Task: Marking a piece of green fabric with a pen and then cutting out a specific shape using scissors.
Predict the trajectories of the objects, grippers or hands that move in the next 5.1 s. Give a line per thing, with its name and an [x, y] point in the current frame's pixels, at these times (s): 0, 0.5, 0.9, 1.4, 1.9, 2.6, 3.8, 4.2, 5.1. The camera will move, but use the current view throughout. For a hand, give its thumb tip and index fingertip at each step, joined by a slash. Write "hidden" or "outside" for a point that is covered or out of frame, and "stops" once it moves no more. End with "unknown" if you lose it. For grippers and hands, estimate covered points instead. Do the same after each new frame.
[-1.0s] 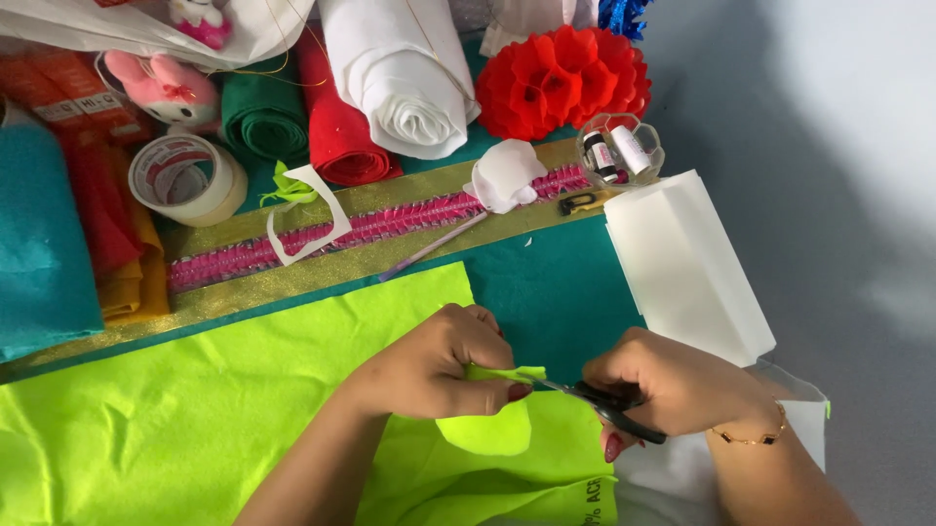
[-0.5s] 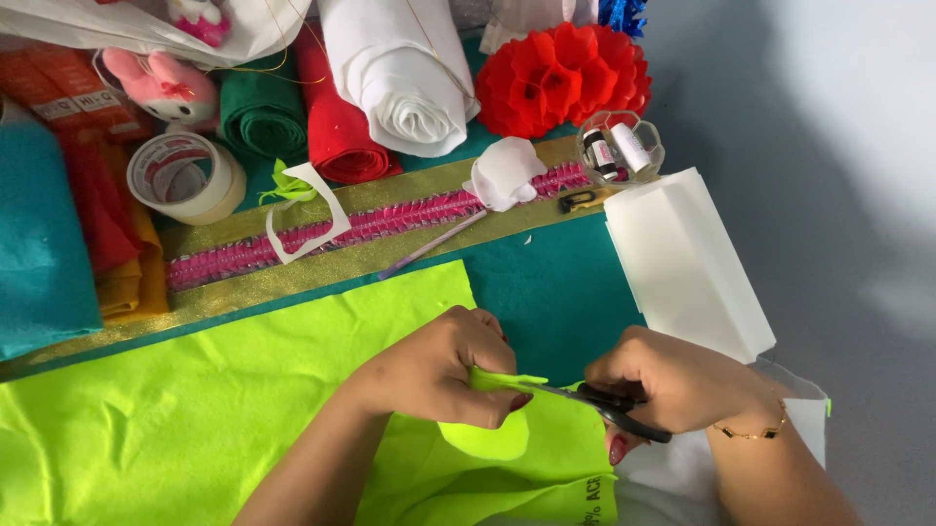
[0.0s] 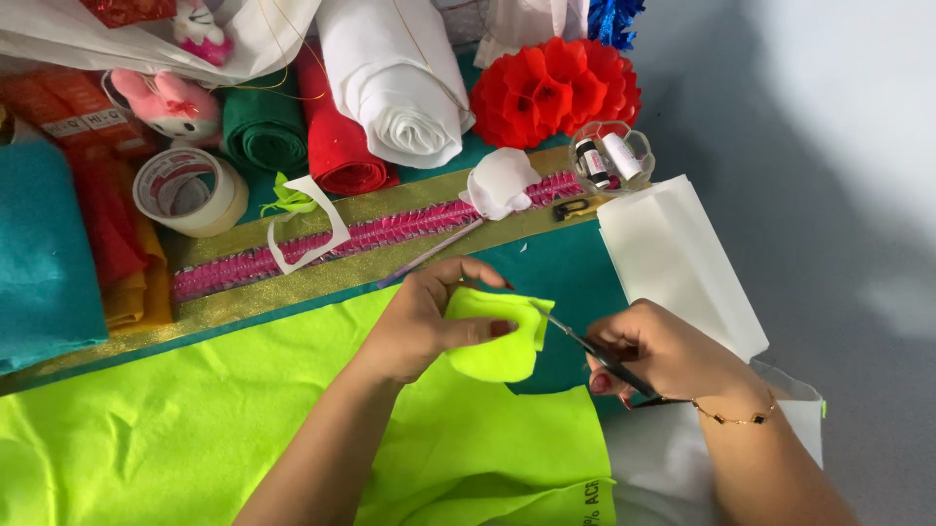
small neon green fabric piece: [497, 333] [487, 271] [473, 278] [473, 278] [477, 283] [477, 288] [489, 297] stops
black-handled scissors: [600, 355] [577, 337] [569, 346] [568, 350] [575, 355] [578, 357] [581, 362] stops
left hand: [510, 334]/[505, 283] [490, 283]/[463, 241] [502, 302]/[480, 272] [511, 314]/[482, 276] [516, 319]/[489, 267] [516, 319]/[489, 267] [528, 337]/[506, 273] [519, 333]/[507, 281] [528, 329]/[507, 277]
right hand: [576, 395]/[610, 389] [558, 373]/[581, 376] [551, 385]/[568, 389] [554, 390]/[562, 399] [557, 403]/[574, 402] [567, 409]/[572, 404] [569, 407]/[577, 407] [587, 410]/[586, 408] [576, 407]/[578, 409]

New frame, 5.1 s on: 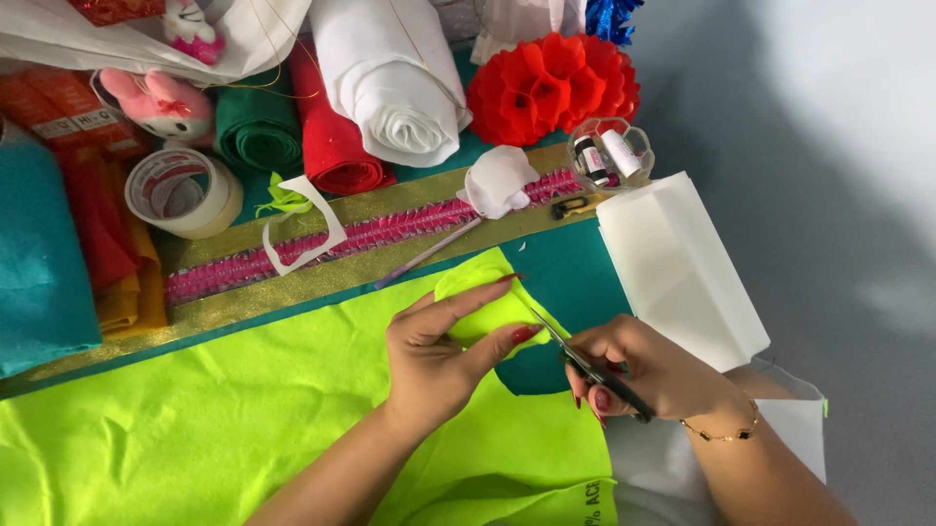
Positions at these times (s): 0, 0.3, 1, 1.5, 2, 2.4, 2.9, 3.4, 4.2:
small neon green fabric piece: [488, 301] [489, 301] [488, 306] [489, 304] [494, 305] [500, 311] [496, 310] [497, 310] [508, 317]
black-handled scissors: [584, 364] [583, 359] [586, 364] [584, 362] [588, 366] [595, 371] [589, 371] [587, 372] [594, 381]
left hand: [526, 330]/[504, 277] [524, 329]/[503, 280] [513, 326]/[506, 296] [521, 331]/[508, 303] [537, 346]/[507, 283] [538, 353]/[505, 286] [538, 350]/[503, 287] [536, 346]/[503, 283] [545, 358]/[516, 287]
right hand: [575, 409]/[577, 410] [579, 408]/[579, 408] [580, 409]/[581, 408] [576, 408]/[591, 406] [589, 406]/[589, 407] [609, 401]/[587, 405] [598, 408]/[583, 408] [574, 410]/[584, 408] [586, 420]/[588, 417]

